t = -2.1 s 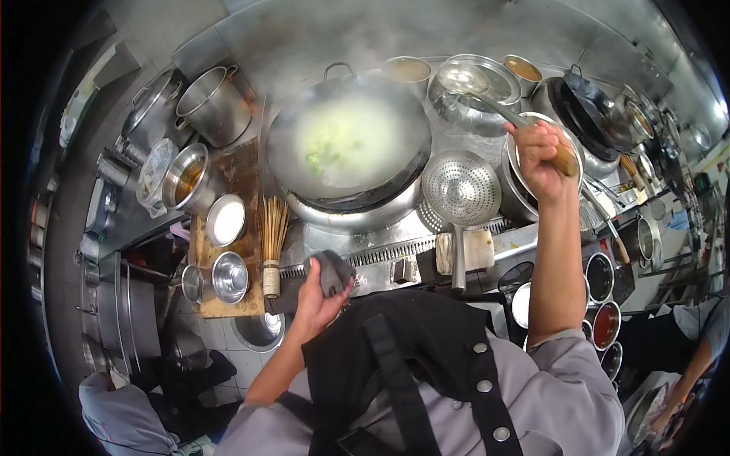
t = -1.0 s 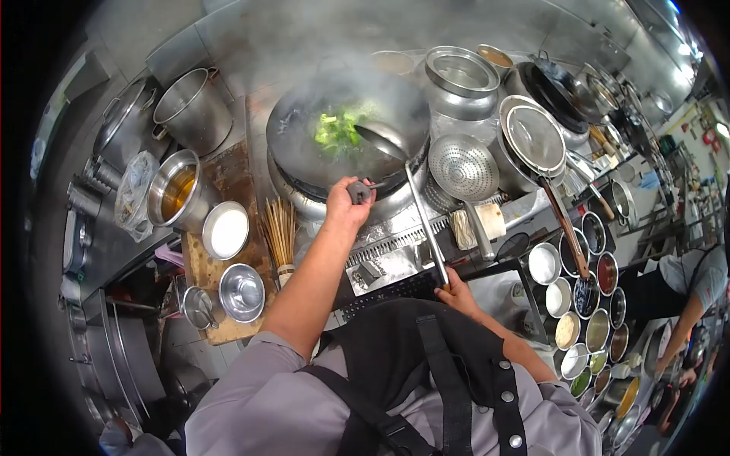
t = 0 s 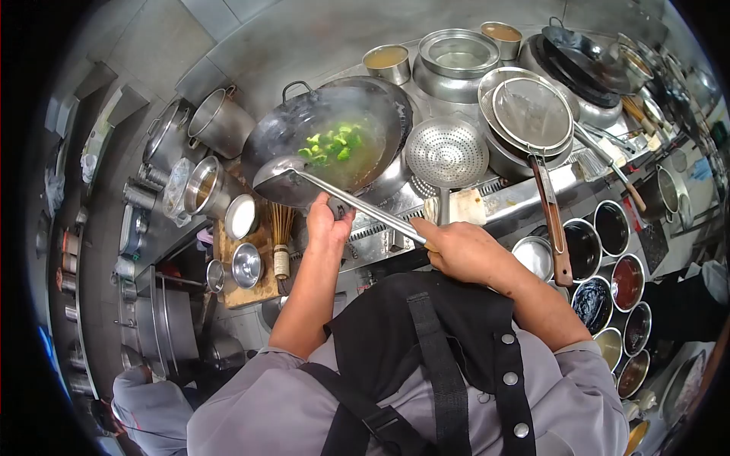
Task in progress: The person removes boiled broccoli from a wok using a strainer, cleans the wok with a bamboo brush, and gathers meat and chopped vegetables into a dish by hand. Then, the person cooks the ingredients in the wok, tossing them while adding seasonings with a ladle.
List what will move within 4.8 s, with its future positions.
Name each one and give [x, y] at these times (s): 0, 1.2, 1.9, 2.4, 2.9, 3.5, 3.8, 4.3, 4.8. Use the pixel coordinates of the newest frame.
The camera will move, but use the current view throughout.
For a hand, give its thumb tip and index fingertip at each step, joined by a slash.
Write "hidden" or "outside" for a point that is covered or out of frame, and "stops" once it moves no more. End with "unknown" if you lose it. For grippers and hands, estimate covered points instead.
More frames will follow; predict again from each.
large black wok: [322, 146] [391, 115] [331, 133] [319, 129] [317, 128] [318, 132] [322, 131] [316, 137] [317, 107]
steel ladle with wooden grip: [344, 198] [447, 180] [352, 191] [444, 75] [451, 61] [399, 114] [458, 166] [456, 169] [389, 138]
dark gray cloth: [338, 207] [361, 194] [320, 209] [321, 188] [292, 261] [312, 184] [316, 181] [307, 192] [290, 201]
broccoli florets: [333, 144] [447, 156] stops
left hand: [327, 187]/[333, 183] [379, 188]/[357, 179] [323, 195]/[316, 192] [315, 172]/[315, 173] [279, 245]/[289, 244] [292, 173]/[307, 171] [306, 165]/[317, 166] [302, 176]/[302, 175] [298, 197]/[274, 181]
right hand: [433, 251]/[419, 219] [494, 269]/[486, 225] [428, 270]/[414, 226] [448, 124]/[456, 108] [458, 60]/[462, 64] [456, 123]/[420, 128] [474, 220]/[481, 209] [476, 281]/[490, 239] [443, 232]/[442, 189]

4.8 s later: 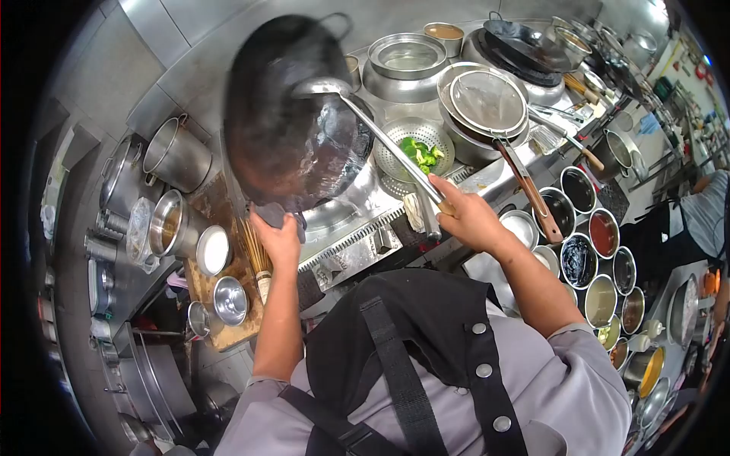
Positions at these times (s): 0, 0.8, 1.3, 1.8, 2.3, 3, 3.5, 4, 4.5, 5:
large black wok: [291, 116] [325, 116] [285, 117] [311, 134] [287, 145] stops
steel ladle with wooden grip: [380, 135] [408, 159] [407, 195] [512, 192] [425, 181] [177, 221] [164, 239] [237, 149] [289, 126] [367, 169]
dark gray cloth: [277, 217] [289, 225] [272, 210] [306, 198] [289, 219] [211, 295] [227, 295] [231, 291] [227, 301] [227, 301]
left hand: [285, 212]/[256, 198] [301, 226]/[271, 203] [289, 205]/[276, 199] [318, 199]/[314, 199] [283, 201]/[290, 202] [219, 295]/[205, 292] [238, 297]/[223, 291] [241, 292]/[225, 286] [298, 195]/[293, 182] [314, 184]/[314, 175]
right hand: [446, 214]/[437, 175] [449, 245]/[450, 204] [473, 255]/[450, 221] [506, 304]/[527, 262] [466, 291]/[471, 248] [221, 255]/[211, 223] [178, 249]/[181, 236] [272, 181]/[271, 152] [346, 174]/[336, 147] [404, 244]/[407, 207]

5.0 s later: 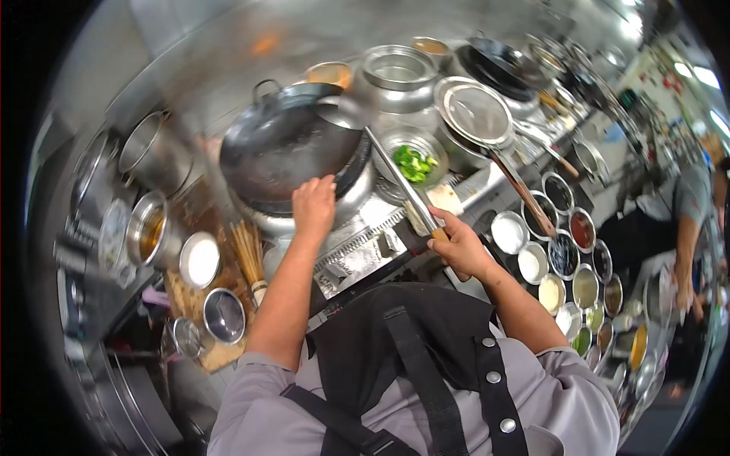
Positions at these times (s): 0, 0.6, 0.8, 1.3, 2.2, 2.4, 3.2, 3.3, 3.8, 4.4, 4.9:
steel ladle with wooden grip: [394, 171] [618, 287] [610, 329] [594, 349] [620, 334] [603, 294] [368, 198] [370, 200] [399, 127] [244, 265] [225, 280]
left hand: [334, 185]/[333, 176] [341, 185]/[337, 177] [340, 184]/[334, 176] [339, 182]/[331, 175] [339, 181]/[331, 176] [339, 181]/[333, 176] [330, 187]/[329, 180] [331, 186]/[329, 179] [332, 195]/[326, 180] [216, 299]/[211, 295] [202, 284]/[197, 281]
right hand: [432, 241]/[431, 208] [584, 336]/[598, 315] [583, 364]/[593, 351] [571, 389]/[577, 375] [610, 388]/[611, 371] [607, 369]/[599, 341] [412, 271]/[412, 240] [420, 271]/[418, 243] [430, 204]/[423, 175] [297, 287]/[282, 264] [274, 309]/[261, 282]

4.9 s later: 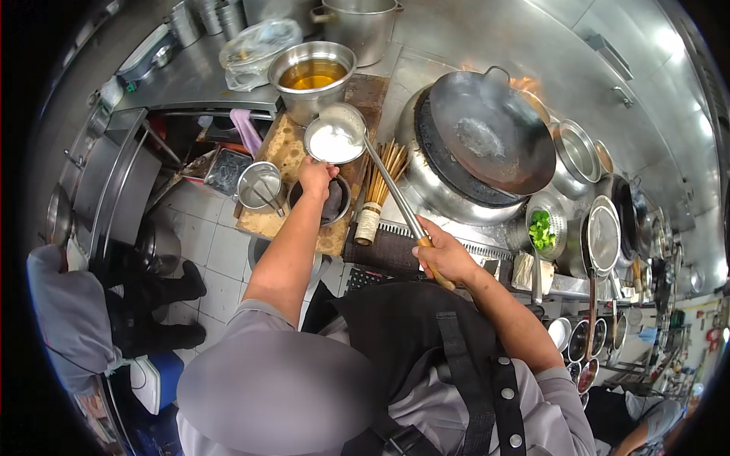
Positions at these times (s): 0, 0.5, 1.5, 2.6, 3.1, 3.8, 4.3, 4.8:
steel ladle with wooden grip: [388, 185] [387, 187] [397, 188] [549, 196] [595, 184] [622, 185] [611, 186] [616, 193]
left hand: [325, 158]/[319, 151] [326, 159]/[315, 149] [335, 149]/[324, 137] [501, 198]/[504, 185] [532, 203]/[528, 198] stops
right hand: [416, 249]/[415, 216] [426, 241]/[412, 220] [416, 237]/[412, 216] [550, 233]/[550, 217] [587, 229]/[590, 210] [622, 198]/[621, 201] [607, 196]/[607, 197] [617, 208]/[616, 209]

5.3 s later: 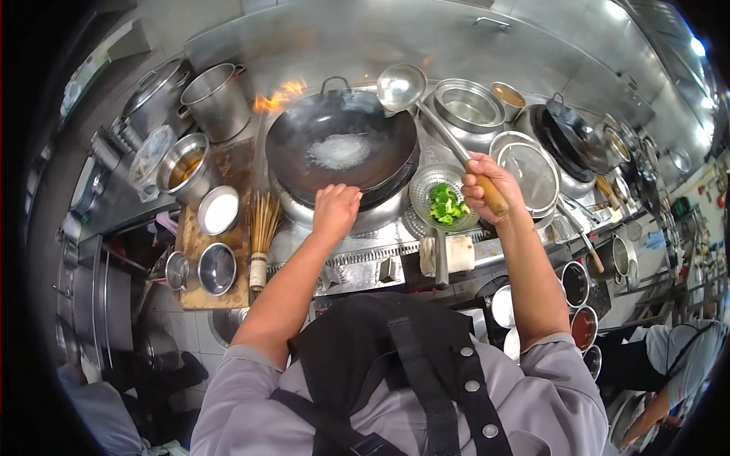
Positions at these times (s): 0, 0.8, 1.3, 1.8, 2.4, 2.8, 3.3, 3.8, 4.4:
steel ladle with wooden grip: [441, 131] [365, 181] [358, 172] [353, 165] [442, 136] [487, 127] [490, 122] [402, 167] [369, 171]
left hand: [359, 192]/[357, 189] [350, 194]/[348, 191] [346, 197]/[344, 195] [341, 197]/[340, 195] [392, 315]/[396, 305] [439, 308]/[437, 285] [428, 313]/[426, 301] [366, 304]/[368, 301] [345, 288]/[349, 287]
right hand: [473, 160]/[470, 153] [382, 216]/[384, 199] [380, 211]/[380, 196] [374, 206]/[377, 194] [445, 171]/[451, 157] [487, 141]/[492, 135] [519, 140]/[517, 145] [413, 207]/[416, 192] [389, 204]/[389, 193]

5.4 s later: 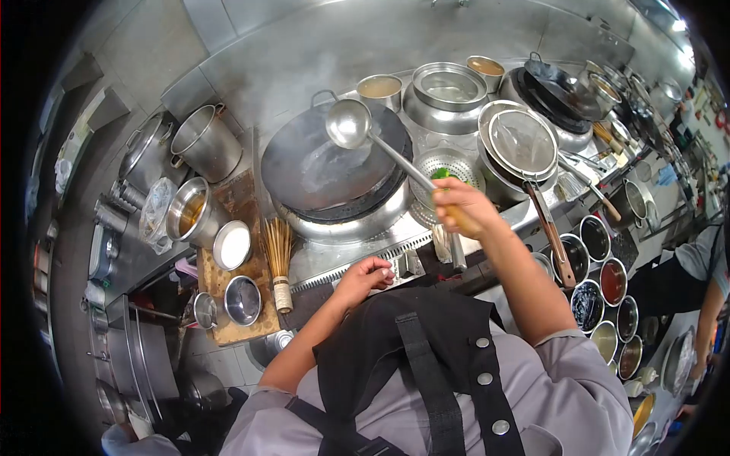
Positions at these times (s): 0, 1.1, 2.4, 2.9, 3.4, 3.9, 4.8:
steel ladle with wooden grip: [399, 160] [505, 177] [466, 202] [463, 233] [468, 234] [462, 229] [350, 184]
dark gray cloth: [243, 301] [243, 301] [243, 301] [243, 301] [243, 301] [246, 293] [319, 211]
perforated steel strainer: [445, 180] [439, 162] [422, 135] [443, 177] stops
broccoli florets: [443, 177] [438, 172] [330, 162] stops
left hand: [387, 269]/[390, 265] [399, 248]/[423, 234] [426, 220]/[416, 198] [436, 269]/[439, 266] [254, 294]/[249, 292] [246, 287]/[233, 280] [301, 196]/[314, 195]
right hand: [431, 202]/[429, 192] [506, 286]/[510, 254] [479, 281]/[488, 247] [476, 293]/[473, 285] [441, 277]/[443, 268] [484, 285]/[471, 291] [398, 209]/[390, 191]

